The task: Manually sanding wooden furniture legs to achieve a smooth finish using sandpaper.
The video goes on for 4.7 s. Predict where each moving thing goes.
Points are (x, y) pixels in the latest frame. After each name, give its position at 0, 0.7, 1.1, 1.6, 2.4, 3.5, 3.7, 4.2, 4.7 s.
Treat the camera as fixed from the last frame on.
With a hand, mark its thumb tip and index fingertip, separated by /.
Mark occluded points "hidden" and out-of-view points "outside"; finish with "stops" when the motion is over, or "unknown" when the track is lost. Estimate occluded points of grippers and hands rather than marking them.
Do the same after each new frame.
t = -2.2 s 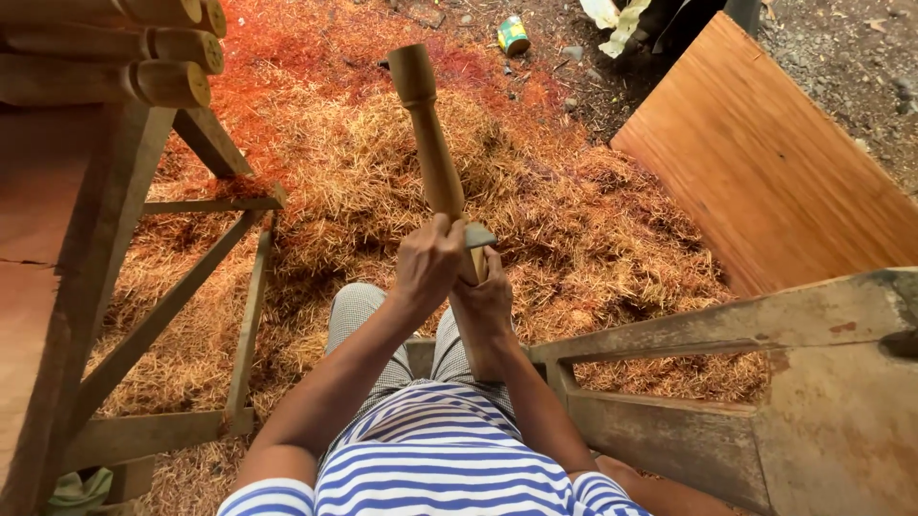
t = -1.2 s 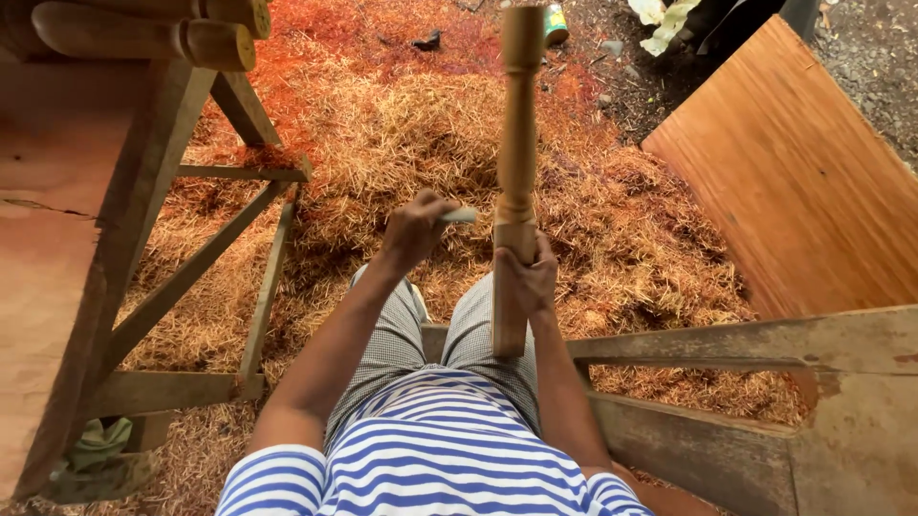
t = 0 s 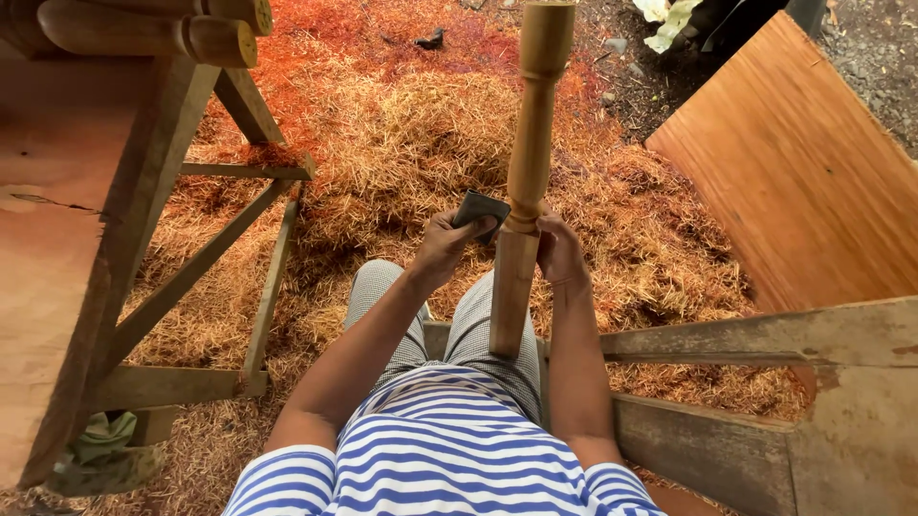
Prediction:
turned wooden furniture leg: (526, 186) (512, 186) (515, 175) (515, 176) (521, 172) (504, 169) (512, 173) (517, 174) (533, 171)
folded gray sandpaper: (480, 212) (480, 219) (497, 224) (544, 224) (547, 218) (540, 212) (534, 215) (520, 220) (494, 210)
left hand: (488, 224)/(492, 221) (488, 227)/(498, 214) (490, 229)/(496, 208) (523, 220)/(523, 202) (530, 212)/(526, 197) (520, 209)/(514, 200) (513, 211)/(508, 199) (506, 215)/(507, 201) (489, 212)/(491, 200)
right hand: (538, 219)/(515, 198) (523, 228)/(502, 205) (483, 241)/(507, 197) (494, 218)/(522, 200) (519, 212)/(519, 199) (493, 212)/(510, 203) (489, 215)/(523, 198) (493, 210)/(518, 193) (496, 220)/(531, 192)

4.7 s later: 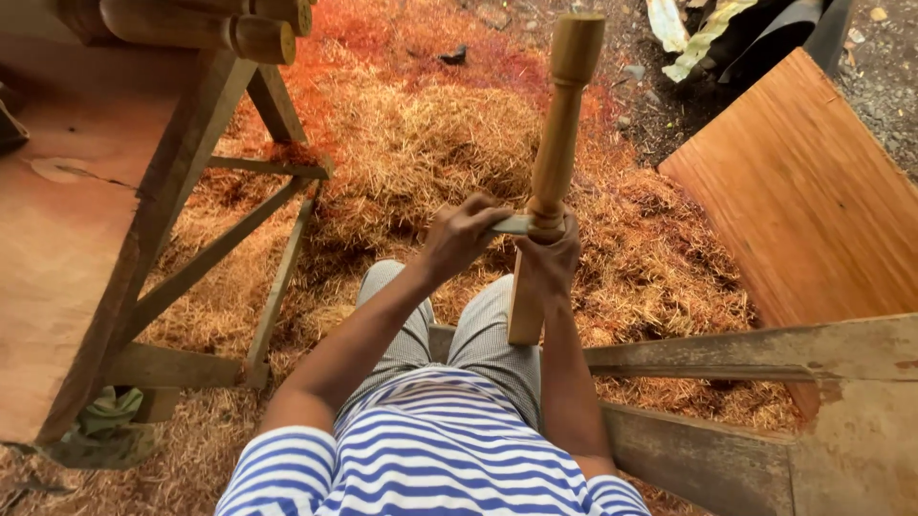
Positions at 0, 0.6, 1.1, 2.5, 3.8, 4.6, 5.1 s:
turned wooden furniture leg: (549, 189) (553, 191) (548, 191) (511, 230) (509, 253) (505, 247) (486, 242)
folded gray sandpaper: (509, 224) (499, 217) (530, 222) (453, 199) (470, 206) (509, 176) (523, 175)
left hand: (504, 225)/(507, 214) (506, 220)/(507, 215) (533, 221)/(517, 217) (459, 202)/(466, 196) (477, 212)/(487, 206) (513, 182)/(519, 169) (520, 179)/(503, 164)
right hand: (511, 233)/(546, 209) (517, 238)/(545, 215) (512, 238)/(542, 214) (489, 273)/(495, 231) (560, 188)/(523, 175) (532, 192)/(527, 173) (499, 184)/(507, 173)

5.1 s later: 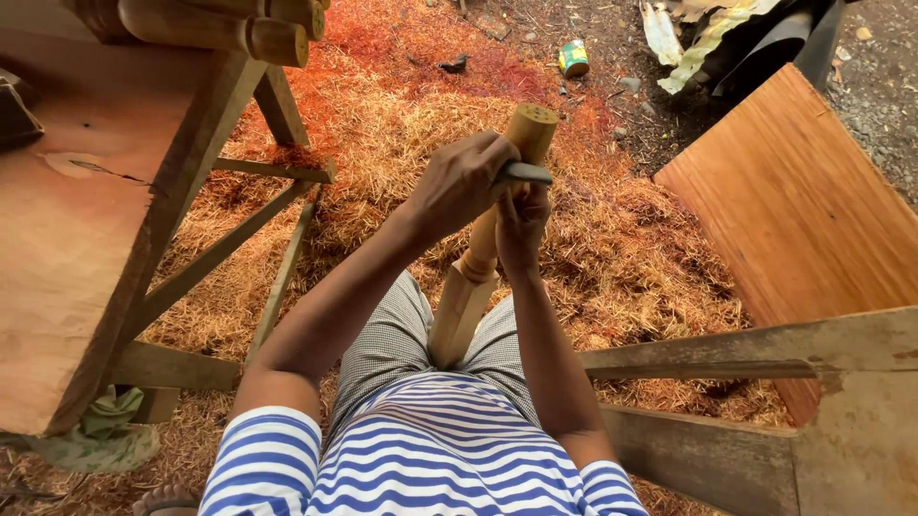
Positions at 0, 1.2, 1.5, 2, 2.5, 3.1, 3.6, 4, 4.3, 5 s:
turned wooden furniture leg: (488, 241) (482, 245) (480, 252) (481, 259) (476, 264) (485, 264) (480, 258) (476, 254) (479, 263) (496, 256)
folded gray sandpaper: (525, 173) (500, 188) (489, 190) (491, 204) (525, 208) (476, 213) (511, 224) (511, 221) (478, 230) (429, 198)
left hand: (522, 178)/(505, 163) (495, 192)/(490, 172) (489, 194)/(485, 179) (487, 201)/(487, 185) (512, 208)/(509, 194) (471, 209)/(474, 190) (497, 213)/(502, 201) (496, 215)/(500, 201) (473, 221)/(476, 202) (439, 206)/(441, 199)
right hand: (500, 183)/(508, 172) (513, 186)/(504, 167) (516, 186)/(509, 171) (510, 199)/(504, 181) (526, 206)/(528, 177) (506, 214)/(500, 187) (507, 234)/(518, 186) (500, 225)/(526, 178) (471, 233)/(503, 180) (534, 203)/(530, 171)

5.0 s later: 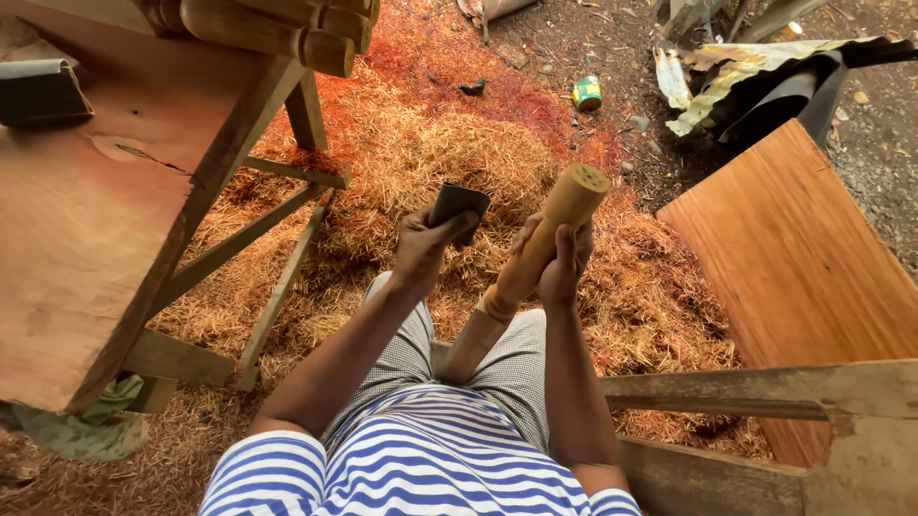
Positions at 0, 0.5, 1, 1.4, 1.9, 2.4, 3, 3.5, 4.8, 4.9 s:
turned wooden furniture leg: (521, 272) (508, 271) (501, 269) (505, 274) (492, 279) stops
folded gray sandpaper: (460, 209) (490, 223) (513, 226) (514, 237) (540, 245) (529, 243) (500, 258) (521, 251) (525, 249) (509, 249)
left hand: (470, 218)/(472, 212) (494, 233)/(500, 221) (508, 228)/(515, 208) (508, 236)/(517, 214) (514, 242)/(526, 222) (509, 240)/(517, 222) (490, 250)/(502, 231) (503, 243)/(512, 231) (506, 243)/(518, 228) (496, 243)/(507, 223)
right hand: (566, 226)/(561, 196) (546, 230)/(534, 191) (524, 236)/(526, 199) (527, 241)/(537, 204) (503, 241)/(533, 219) (498, 232)/(522, 207) (504, 251)/(513, 216) (491, 240)/(516, 210) (480, 257)/(503, 228) (485, 251)/(505, 228)

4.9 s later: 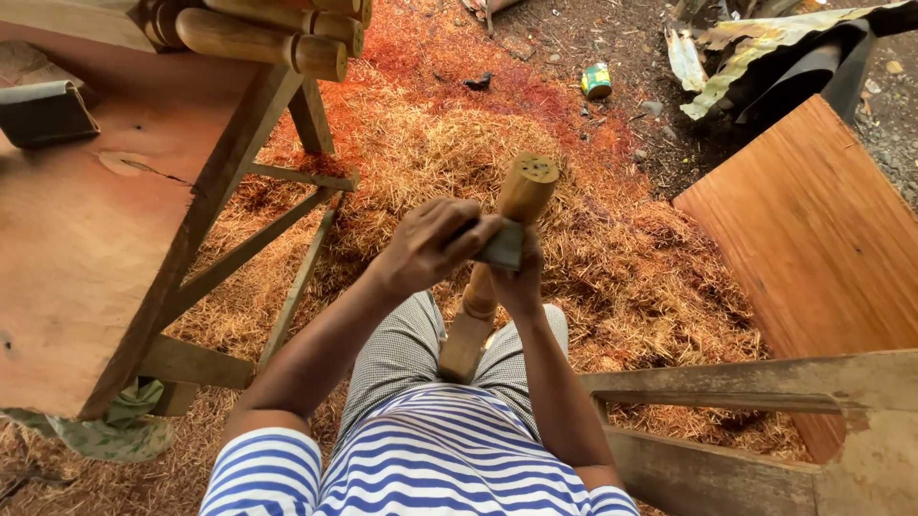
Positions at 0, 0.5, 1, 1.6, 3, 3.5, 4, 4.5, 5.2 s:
turned wooden furniture leg: (488, 278) (494, 280) (487, 273) (486, 276) (485, 276) (489, 281) (500, 267) (506, 269) (491, 276)
folded gray sandpaper: (502, 244) (515, 248) (502, 243) (529, 242) (519, 246) (517, 260) (421, 186) (468, 211) (533, 237)
left hand: (489, 239)/(498, 218) (503, 243)/(514, 220) (482, 239)/(493, 219) (508, 239)/(518, 221) (504, 234)/(510, 224) (505, 240)/(512, 230) (426, 187)/(426, 180) (474, 213)/(478, 206) (521, 231)/(524, 216)
right hand: (485, 248)/(504, 223) (489, 250)/(516, 224) (478, 242)/(497, 223) (476, 242)/(501, 227) (476, 243)/(494, 228) (483, 250)/(493, 230) (527, 236)/(501, 206) (501, 231)/(527, 204) (493, 236)/(506, 214)

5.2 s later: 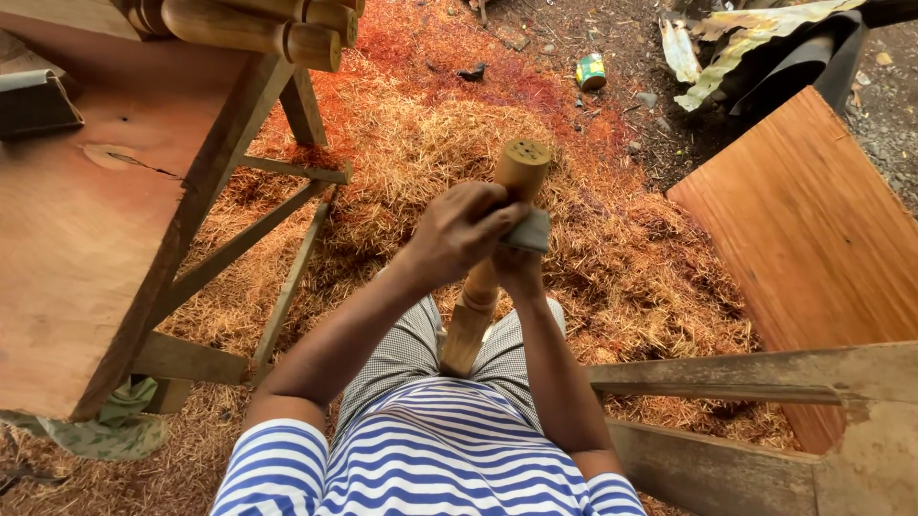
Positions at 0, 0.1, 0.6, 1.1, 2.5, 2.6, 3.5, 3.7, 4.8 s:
folded gray sandpaper: (528, 229) (539, 228) (504, 228) (507, 222) (541, 215) (536, 218) (507, 228) (503, 226) (522, 238)
left hand: (516, 224)/(519, 209) (521, 229)/(525, 210) (491, 227)/(502, 204) (491, 229)/(496, 204) (519, 219)/(523, 196) (515, 221)/(523, 197) (497, 217)/(511, 202) (498, 220)/(508, 199) (512, 230)/(522, 210)
right hand: (488, 229)/(500, 207) (487, 225)/(504, 207) (478, 226)/(495, 204) (475, 219)/(492, 203) (481, 211)/(508, 195) (482, 217)/(511, 198) (489, 225)/(505, 206) (484, 228)/(499, 208) (482, 229)/(494, 211)

